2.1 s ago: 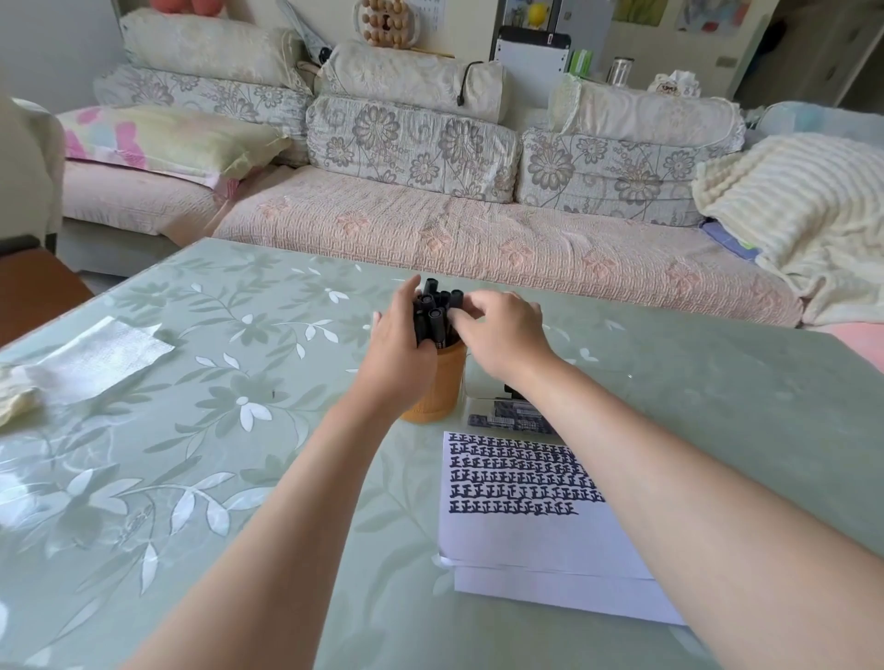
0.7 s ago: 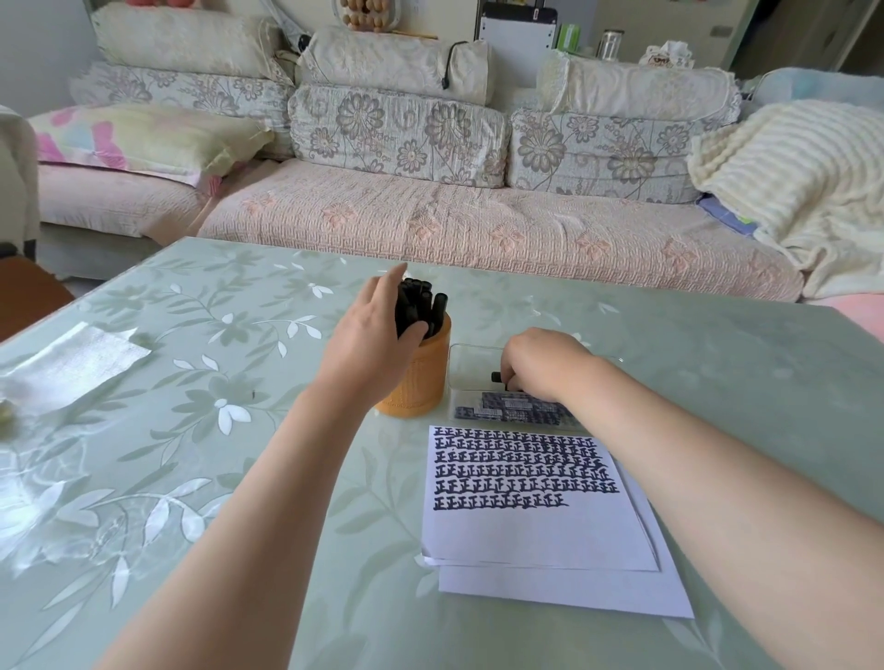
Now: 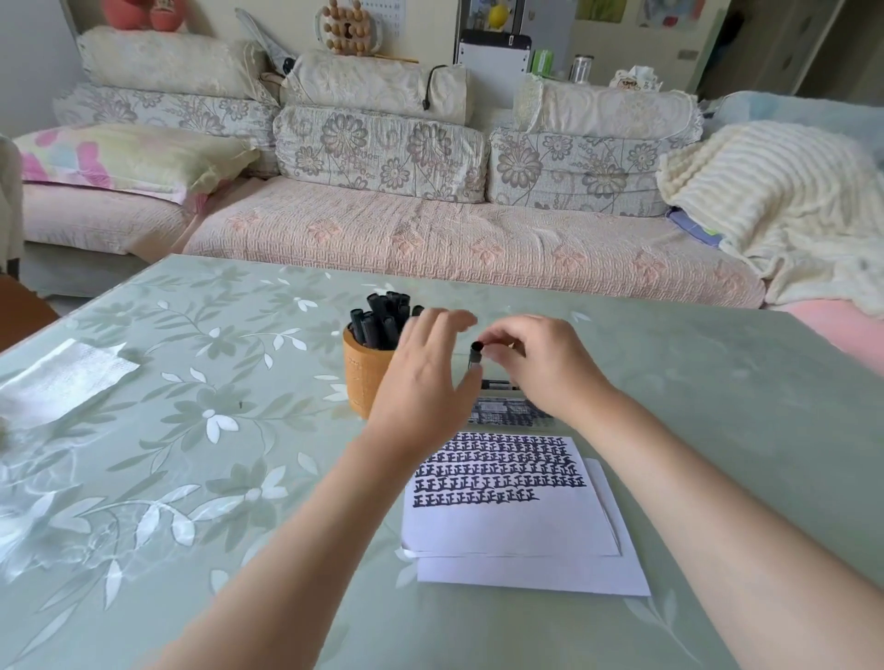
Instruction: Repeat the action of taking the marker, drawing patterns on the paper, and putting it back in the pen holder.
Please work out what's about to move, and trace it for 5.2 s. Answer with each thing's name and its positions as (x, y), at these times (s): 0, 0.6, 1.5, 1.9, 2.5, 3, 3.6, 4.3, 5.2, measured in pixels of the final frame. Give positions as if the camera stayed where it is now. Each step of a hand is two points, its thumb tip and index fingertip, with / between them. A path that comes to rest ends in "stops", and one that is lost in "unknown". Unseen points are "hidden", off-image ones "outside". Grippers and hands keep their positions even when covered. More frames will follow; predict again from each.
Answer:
black marker: (475, 363) (505, 384) (534, 425) (535, 467) (529, 463) (505, 457) (534, 436) (600, 454) (606, 486)
black marker cap: hidden hidden hidden (514, 458) (504, 462) (461, 459) (392, 446) (398, 450) (398, 450)
left hand: (472, 364)/(467, 322) (496, 368)/(496, 358) (500, 425)/(499, 404) (518, 463)/(511, 454) (509, 463)/(488, 471) (464, 459)/(459, 475) (403, 443)/(399, 437) (536, 544)/(547, 529) (539, 545)/(547, 524)
right hand: (486, 348)/(481, 348) (504, 406)/(501, 365) (538, 423)/(515, 418) (531, 465)/(543, 485) (527, 465)/(523, 459) (514, 462)/(510, 451) (536, 447)/(512, 448) (565, 457)/(563, 442) (555, 486)/(579, 490)

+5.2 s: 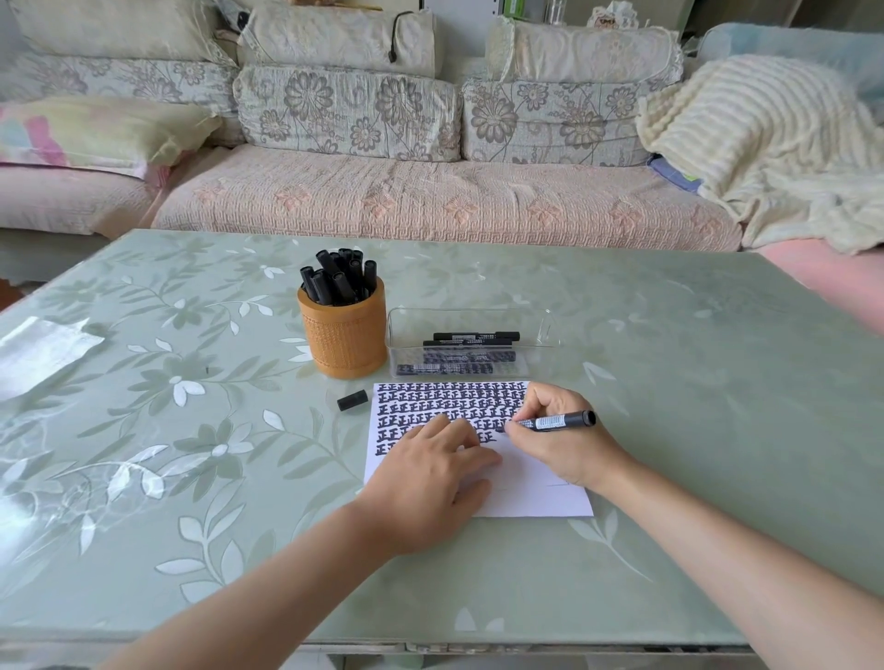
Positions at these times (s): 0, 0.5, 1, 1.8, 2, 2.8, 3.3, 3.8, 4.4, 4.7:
black marker: (555, 421) (554, 430) (556, 430) (543, 386) (513, 374) (460, 388) (447, 386) (434, 390) (399, 370) (418, 312)
black marker cap: (352, 399) (352, 399) (352, 399) (352, 399) (353, 397) (358, 386) (372, 387) (388, 388) (363, 371) (398, 287)
left hand: (488, 477)/(498, 459) (489, 477)/(497, 458) (489, 478)/(497, 458) (462, 436)/(473, 425) (394, 395)/(394, 374) (369, 399)/(365, 375) (381, 397)/(384, 386) (400, 390)/(408, 390) (382, 372)/(382, 375) (324, 293)/(323, 266)
right hand: (509, 426)/(529, 427) (512, 435)/(529, 432) (509, 435)/(525, 433) (506, 391)/(495, 384) (489, 377)/(476, 353) (458, 397)/(454, 383) (453, 392)/(443, 380) (433, 401)/(424, 383) (397, 372)/(392, 375) (414, 318)/(404, 310)

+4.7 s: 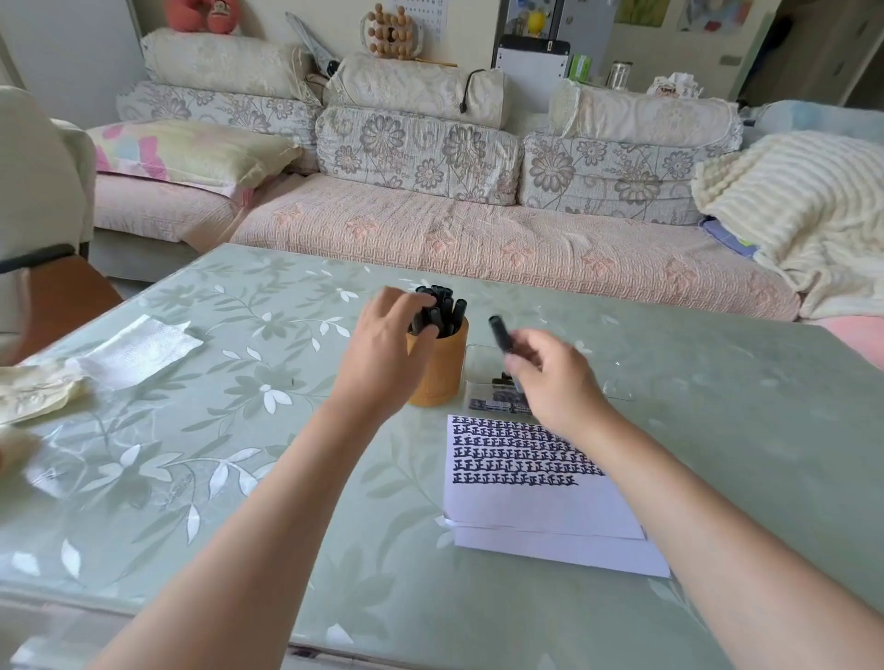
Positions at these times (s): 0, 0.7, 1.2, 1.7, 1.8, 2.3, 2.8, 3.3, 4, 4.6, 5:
black marker: (510, 354) (461, 290) (450, 309) hidden hidden hidden hidden hidden hidden hidden hidden
black marker: (540, 379) (540, 379) (540, 379) (540, 379) (540, 379) (519, 385) (514, 368) (516, 376) (532, 439) (527, 439) (517, 435)
black marker cap: (499, 329) (466, 268) hidden hidden hidden hidden hidden hidden hidden hidden hidden
black marker cap: hidden hidden hidden hidden hidden hidden hidden (491, 373) (520, 436) (514, 434) (502, 432)
left hand: (429, 327)/(429, 302) (417, 330)/(411, 281) (433, 311)/(426, 270) (451, 328)/(442, 281) (452, 328)/(446, 283) (448, 335)/(434, 289) (445, 329)/(448, 293) (485, 389)/(491, 351) (527, 444)/(531, 427) (511, 435)/(494, 447) (500, 433)/(495, 438)
right hand: (506, 358)/(496, 350) (457, 292)/(466, 290) (458, 312)/(447, 282) (548, 365)/(527, 365) (546, 372)/(526, 372) (501, 382)/(482, 366) (496, 365)/(489, 357) (554, 388)/(558, 376) (539, 442)/(538, 452) (540, 443)/(532, 432) (524, 435)/(515, 425)

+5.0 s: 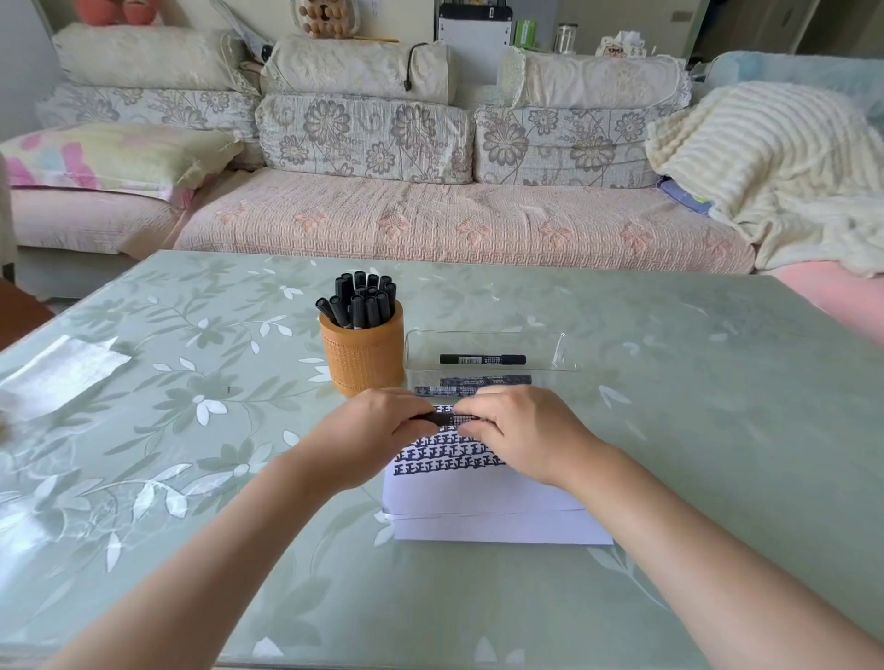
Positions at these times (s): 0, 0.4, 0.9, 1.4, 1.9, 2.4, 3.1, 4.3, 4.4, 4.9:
black marker: (463, 419) (472, 422) (477, 410) (532, 420) (574, 431) (588, 432) (578, 451) (595, 436) (595, 433) (522, 419)
black marker cap: (434, 419) (395, 402) (360, 420) (361, 413) stops
left hand: (434, 420)/(431, 425) (401, 407)/(405, 403) (373, 414)/(370, 407) (486, 465)/(487, 466) (515, 500)/(508, 496) (512, 498)/(517, 481) (511, 498)/(520, 482) (511, 497)/(520, 482) (510, 495)/(519, 482) (375, 409)/(387, 397)
right hand: (458, 419)/(451, 410) (468, 420)/(487, 448) (487, 417)/(461, 387) (537, 424)/(496, 397) (536, 439)/(541, 439) (547, 429)/(551, 435) (540, 453)/(559, 455) (554, 444)/(568, 443) (550, 437)/(565, 437) (522, 422)/(482, 390)

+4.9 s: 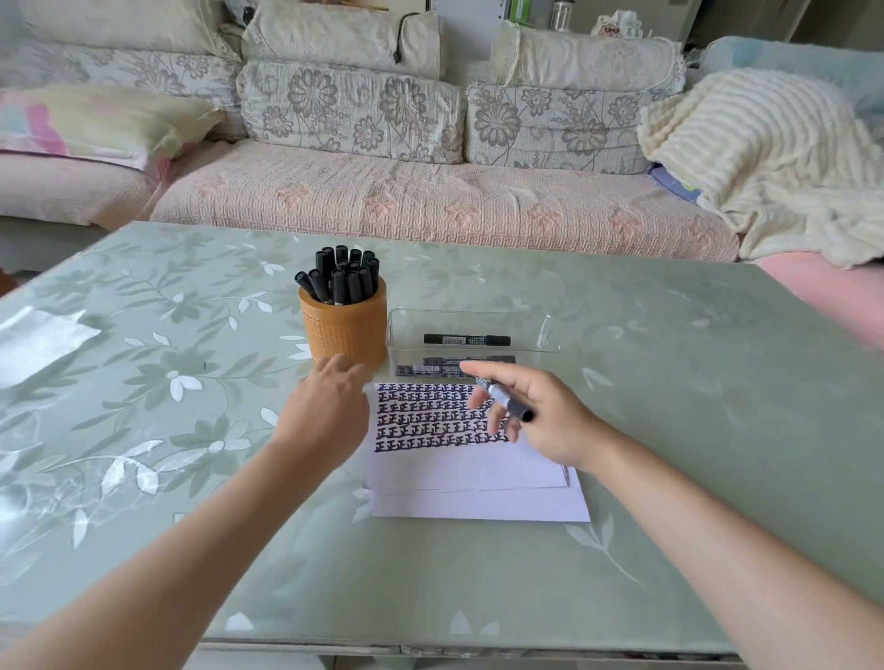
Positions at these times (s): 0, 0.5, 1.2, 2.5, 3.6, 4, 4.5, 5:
black marker: (504, 398) (462, 386) (451, 381) (422, 354) (360, 270) (361, 273) (366, 265) (364, 272)
black marker cap: (338, 390) (335, 390) (379, 382) (394, 341) (357, 251) hidden hidden hidden
left hand: (356, 387)/(369, 375) (333, 390)/(335, 378) (385, 394)/(387, 380) (331, 302)/(342, 297) (305, 272)/(316, 252) (320, 275)/(320, 259) (344, 294)/(313, 244) (343, 281)/(333, 228)
right hand: (504, 401)/(464, 368) (463, 403)/(462, 382) (458, 386)/(446, 376) (424, 362)/(410, 344) (362, 259)/(354, 236) (367, 253)/(369, 252) (375, 246)/(375, 246) (368, 255)/(366, 260)

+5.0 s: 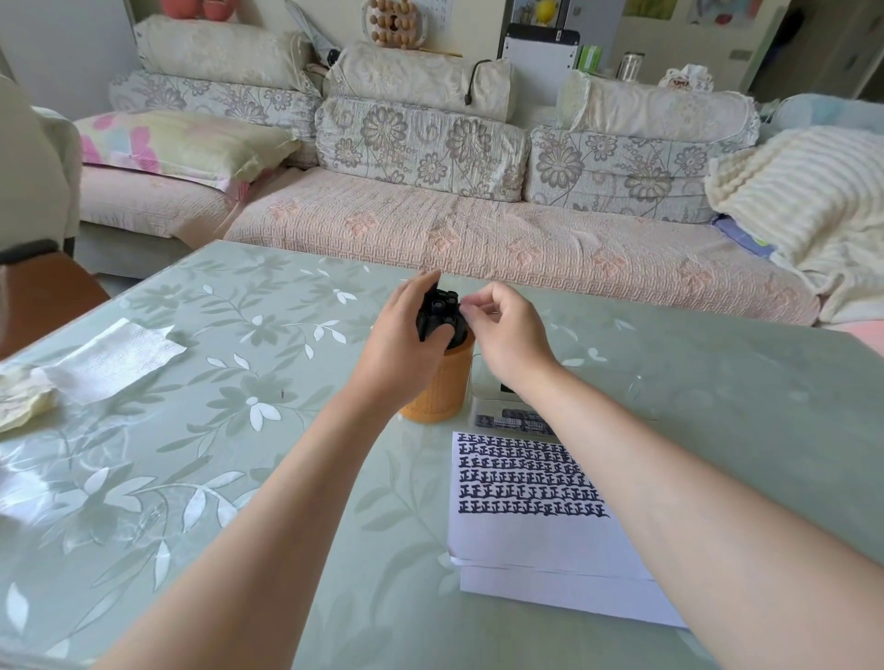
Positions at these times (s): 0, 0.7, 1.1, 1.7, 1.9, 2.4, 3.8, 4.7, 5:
black marker: (536, 390) (536, 390) (538, 397) (529, 367) (532, 399) (521, 460) (531, 454) (525, 457) (523, 448)
left hand: (441, 326)/(436, 272) (472, 415)/(483, 404) (450, 444)/(470, 426) (453, 443)/(474, 426) (448, 445)/(473, 428) (500, 451)/(517, 442) (524, 458)/(513, 464) (518, 457)/(514, 458) (489, 444)/(486, 457)
right hand: (466, 301)/(463, 306) (552, 379)/(533, 379) (549, 392)/(535, 395) (531, 369)/(532, 363) (536, 407)/(526, 395) (548, 480)/(522, 455) (546, 461)/(533, 450) (533, 457)/(546, 472) (549, 453)/(535, 443)

